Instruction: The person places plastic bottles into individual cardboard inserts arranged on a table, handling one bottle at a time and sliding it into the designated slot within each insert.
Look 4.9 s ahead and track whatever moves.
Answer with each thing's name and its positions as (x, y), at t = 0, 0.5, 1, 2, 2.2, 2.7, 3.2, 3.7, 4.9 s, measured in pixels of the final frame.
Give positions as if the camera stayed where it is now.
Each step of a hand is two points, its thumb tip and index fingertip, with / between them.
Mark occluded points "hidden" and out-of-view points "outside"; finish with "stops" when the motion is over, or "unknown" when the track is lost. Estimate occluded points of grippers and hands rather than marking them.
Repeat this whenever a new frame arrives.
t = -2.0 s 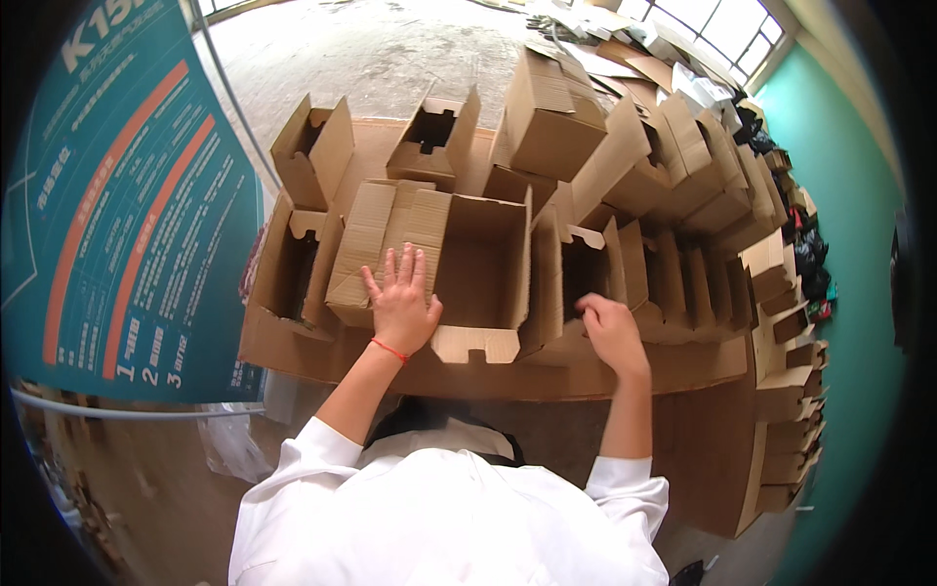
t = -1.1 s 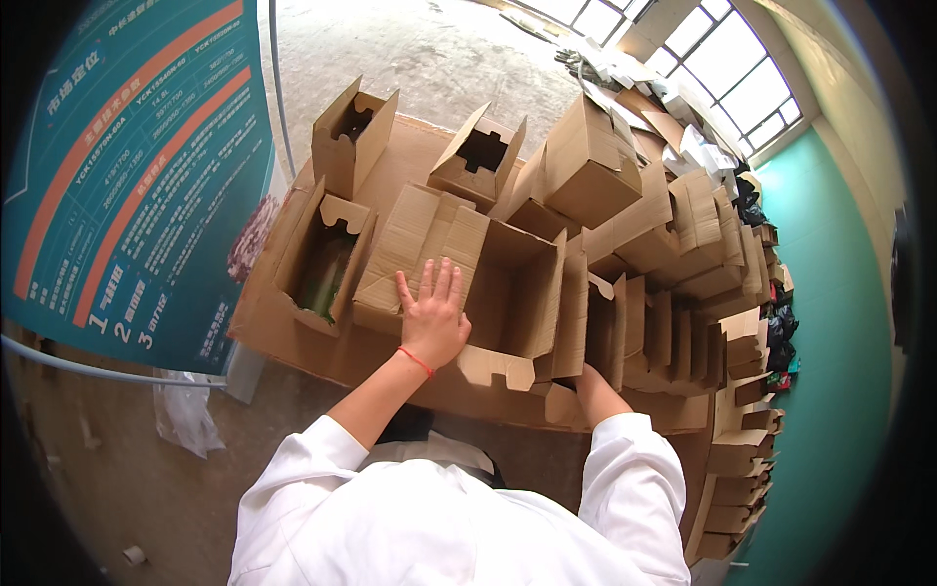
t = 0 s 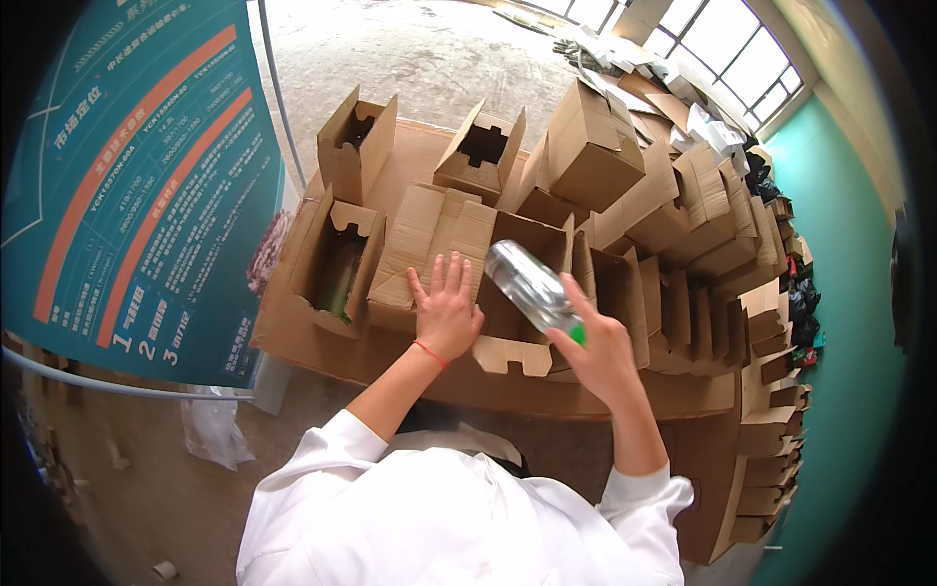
brown cardboard box: (527, 286) (527, 286) (530, 280) (519, 272) (519, 277) (518, 278) (521, 274) (509, 276) hidden
brown cardboard box: (612, 308) (612, 308) (612, 308) (612, 308) (612, 308) (607, 308) (602, 304) (592, 308) (592, 308)
brown cardboard box: (662, 312) (662, 312) (662, 312) (662, 312) (662, 312) (662, 312) (662, 312) (646, 314) (621, 306)
clear plastic bottle with green cap: (533, 290) (509, 277) (500, 285) stops
right hand: (554, 332)/(573, 274) (502, 311)/(501, 277) (523, 349)/(533, 297) (508, 331)/(518, 294) (509, 330)/(516, 301) (585, 345)/(596, 330) (573, 324)/(576, 310) (651, 321)/(649, 314) (616, 310)/(630, 291)

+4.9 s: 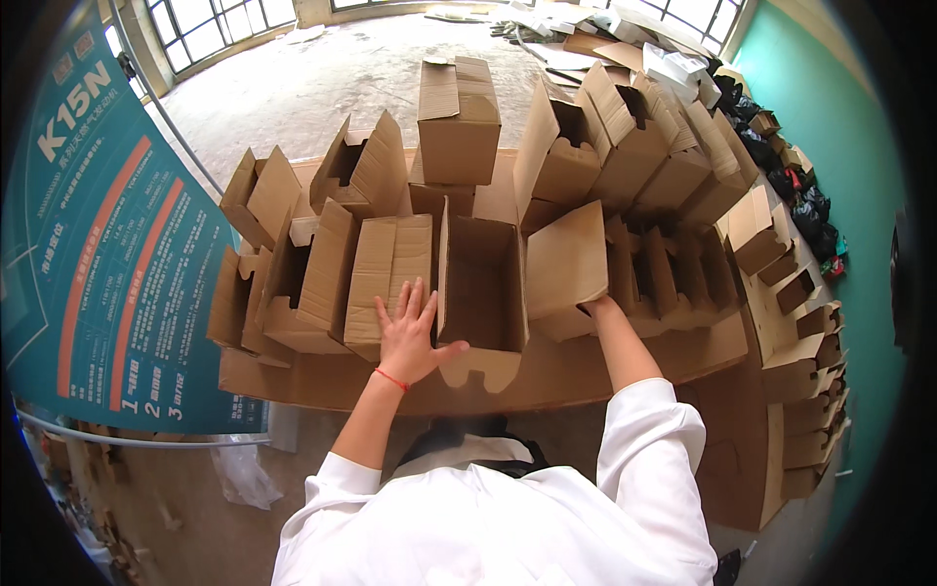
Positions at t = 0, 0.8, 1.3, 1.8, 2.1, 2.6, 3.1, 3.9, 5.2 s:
brown cardboard box: (482, 293) (482, 293) (482, 293) (475, 279) (480, 278) (479, 290) (484, 290) (471, 286) (460, 276)
brown cardboard box: (568, 274) (578, 296) (553, 285) stops
clear plastic bottle with green cap: hidden hidden (594, 315) (462, 292) hidden hidden hidden hidden hidden
right hand: (558, 280)/(574, 255) (564, 308)/(565, 305) (633, 335)/(605, 289) (449, 291)/(482, 262) (450, 316)/(456, 286) (490, 262)/(485, 241) (536, 245)/(524, 213) (489, 288)/(499, 254) (637, 278)/(630, 274)

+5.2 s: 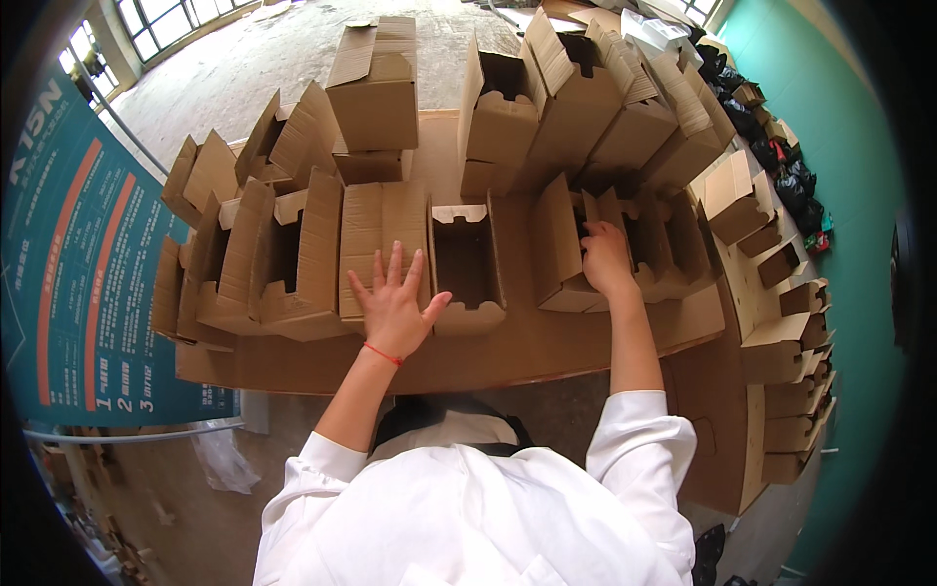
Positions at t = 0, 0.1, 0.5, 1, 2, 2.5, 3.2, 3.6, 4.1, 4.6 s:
left hand: (445, 295)/(417, 252) (446, 295)/(417, 252) (446, 293)/(416, 251) (449, 289)/(418, 249) (445, 286)/(421, 248) (448, 289)/(427, 252) (465, 299)/(455, 242) (475, 324)/(462, 264) (464, 311)/(453, 261) (431, 274)/(411, 247)
right hand: (589, 245)/(582, 240) (584, 249)/(577, 251) (566, 283)/(567, 283) (557, 278)/(572, 274) (497, 287)/(496, 234) (469, 278)/(479, 247) (505, 259)/(514, 235) (479, 295)/(492, 261) (546, 289)/(553, 265) (615, 270)/(612, 269)

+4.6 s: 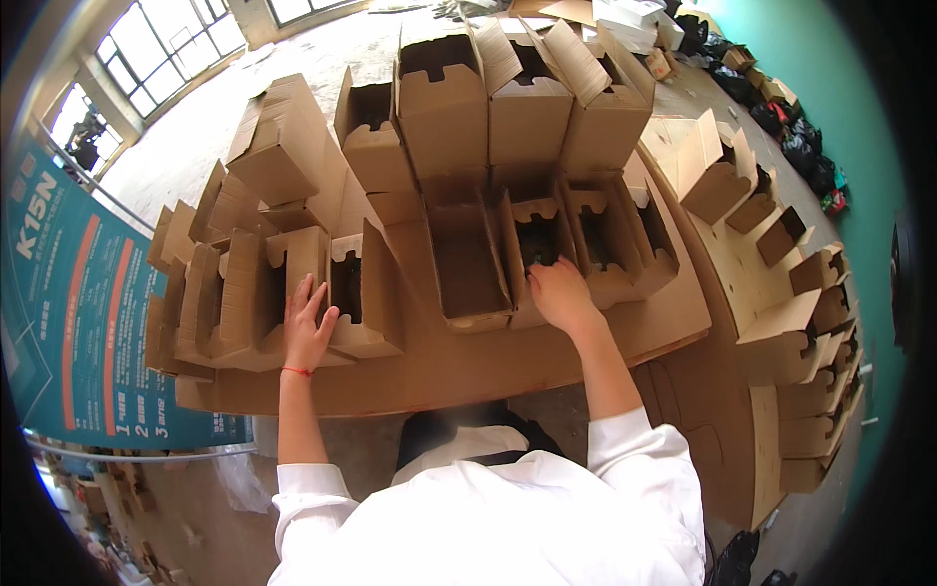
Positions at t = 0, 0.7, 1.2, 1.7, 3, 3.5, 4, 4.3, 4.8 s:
brown cardboard box: (468, 261) (468, 261) (468, 261) (454, 268) (423, 274) (426, 276) (430, 272) (428, 284) (418, 275)
brown cardboard box: (537, 252) (554, 252) (556, 248) (514, 256) stops
clear plastic bottle with green cap: hidden hidden (554, 262) (462, 257) (404, 292) stops
left hand: (338, 306)/(325, 283) (352, 308)/(331, 283) (358, 309)/(335, 280) (440, 298)/(415, 251) (411, 332)/(399, 287) (419, 313)/(411, 261) (444, 297)/(429, 258) (449, 305)/(433, 269) (456, 309)/(441, 264)
right hand: (535, 279)/(537, 278) (536, 293)/(549, 285) (542, 254)/(559, 250) (522, 274)/(537, 229) (432, 336)/(456, 273) (446, 333)/(445, 288) (442, 352)/(433, 315) (437, 350)/(464, 302) (535, 316)/(534, 308)

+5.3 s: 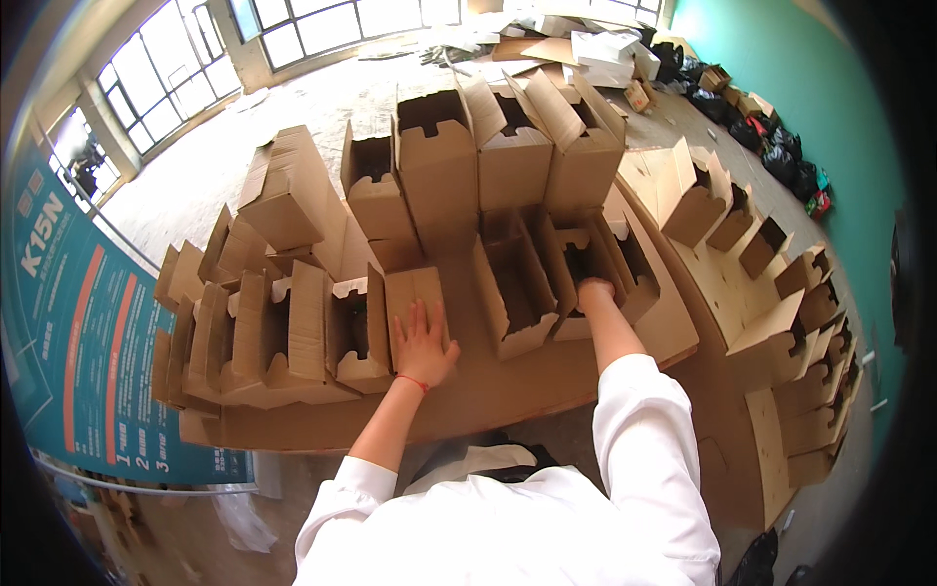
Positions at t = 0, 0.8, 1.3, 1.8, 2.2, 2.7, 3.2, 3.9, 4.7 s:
brown cardboard box: (514, 289) (514, 289) (514, 289) (514, 289) (514, 289) (493, 301) (480, 304) stops
brown cardboard box: (583, 271) (595, 272) (583, 275) (576, 313) stops
clear plastic bottle with green cap: hidden hidden (588, 274) (579, 300) (596, 318) (574, 255) (481, 308) hidden hidden
left hand: (453, 345)/(436, 303) (462, 342)/(443, 302) (461, 340)/(441, 301) (460, 341)/(440, 302) (503, 325)/(480, 282) (488, 309)/(474, 318) (470, 341)/(470, 338) (466, 335)/(468, 303) (487, 289)/(477, 260)
right hand: (581, 304)/(586, 297) (574, 312)/(590, 292) (577, 305)/(597, 281) (582, 326)/(592, 287) (585, 308)/(598, 293) (617, 255)/(632, 239) (489, 323)/(485, 318) (486, 340)/(488, 332) (495, 343)/(495, 309)

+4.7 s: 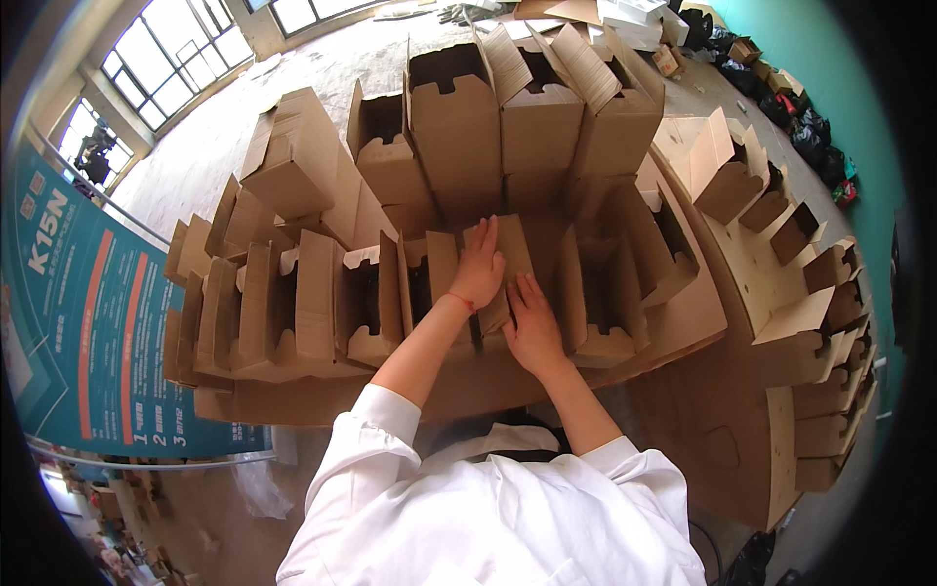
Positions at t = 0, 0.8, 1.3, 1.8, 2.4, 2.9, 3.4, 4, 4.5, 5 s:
brown cardboard box: (498, 271) (490, 279) (497, 276) (508, 275) (521, 273) stops
clear plastic bottle with green cap: hidden hidden hidden hidden hidden hidden (649, 248) (683, 224) (613, 282) (586, 278)
left hand: (506, 258)/(495, 226) (504, 271)/(477, 264) (511, 300)/(513, 268) unknown
right hand: (513, 317)/(514, 280) (532, 299)/(532, 291) (527, 344)/(548, 300) (683, 281)/(679, 264) (652, 271)/(649, 274) (636, 265)/(638, 263) (640, 291)/(643, 294) (696, 217)/(700, 203) (624, 297)/(633, 275) (577, 324)/(574, 316)

